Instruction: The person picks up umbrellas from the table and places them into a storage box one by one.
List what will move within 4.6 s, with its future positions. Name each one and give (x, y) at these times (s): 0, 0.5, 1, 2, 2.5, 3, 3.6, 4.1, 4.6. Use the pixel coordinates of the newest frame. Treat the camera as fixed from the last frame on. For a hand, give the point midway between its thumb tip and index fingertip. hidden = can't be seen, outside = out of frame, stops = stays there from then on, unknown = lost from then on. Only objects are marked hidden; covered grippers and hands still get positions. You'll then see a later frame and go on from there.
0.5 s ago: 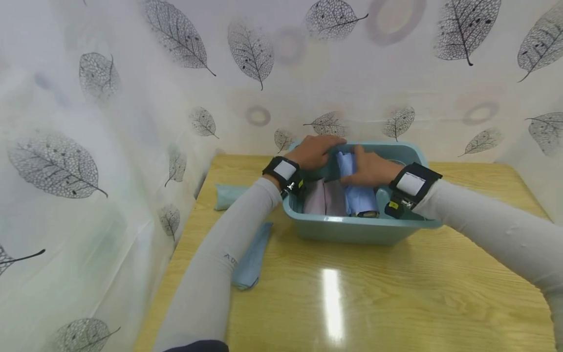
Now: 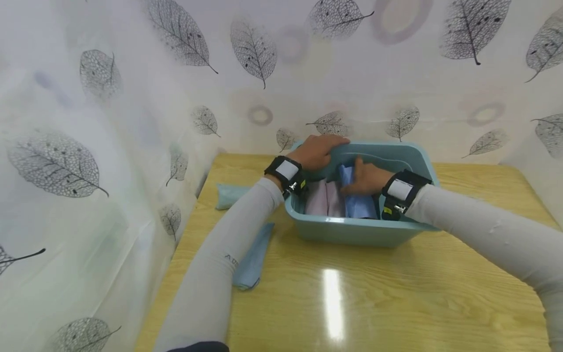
mint green folded umbrella: (234, 196) (234, 196) (234, 196) (234, 196) (234, 196) (234, 196) (234, 196) (234, 196) (248, 199)
left hand: (340, 146) (341, 146) (341, 145) (340, 145) (340, 145) (337, 139) (302, 138) (273, 167) (257, 190)
right hand: (349, 177) (350, 183) (349, 184) (350, 175) (371, 146) (359, 154) unknown

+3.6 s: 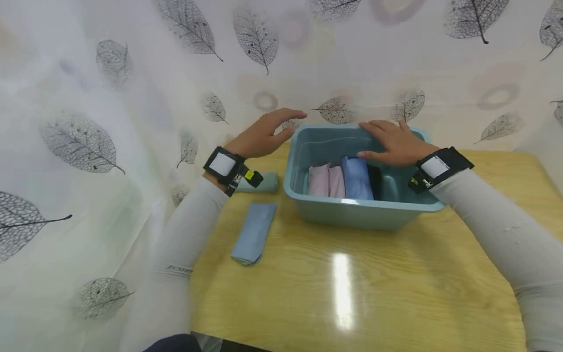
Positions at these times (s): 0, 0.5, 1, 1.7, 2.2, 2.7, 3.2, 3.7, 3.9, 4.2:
mint green folded umbrella: (252, 182) (252, 182) (251, 183) (252, 183) (252, 183) (250, 172) (256, 141) (303, 147) (318, 153) (332, 166)
left hand: (300, 123) (274, 152) (262, 176) (259, 185) (257, 186) (255, 173) (259, 145) (303, 151) (318, 157) (332, 167)

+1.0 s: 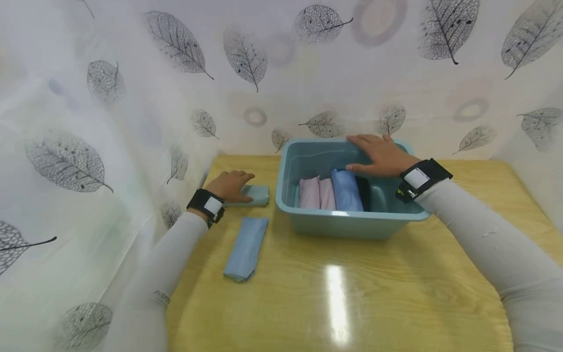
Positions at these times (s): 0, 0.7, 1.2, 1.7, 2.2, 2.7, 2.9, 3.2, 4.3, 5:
mint green folded umbrella: (242, 196) (243, 196) (244, 196) (241, 185) (247, 154) (293, 160) (307, 165) (321, 177) (325, 184) (335, 182)
left hand: (253, 188) (250, 198) (248, 199) (246, 186) (250, 158) (293, 164) (307, 169) (321, 178) (323, 190) (332, 185)

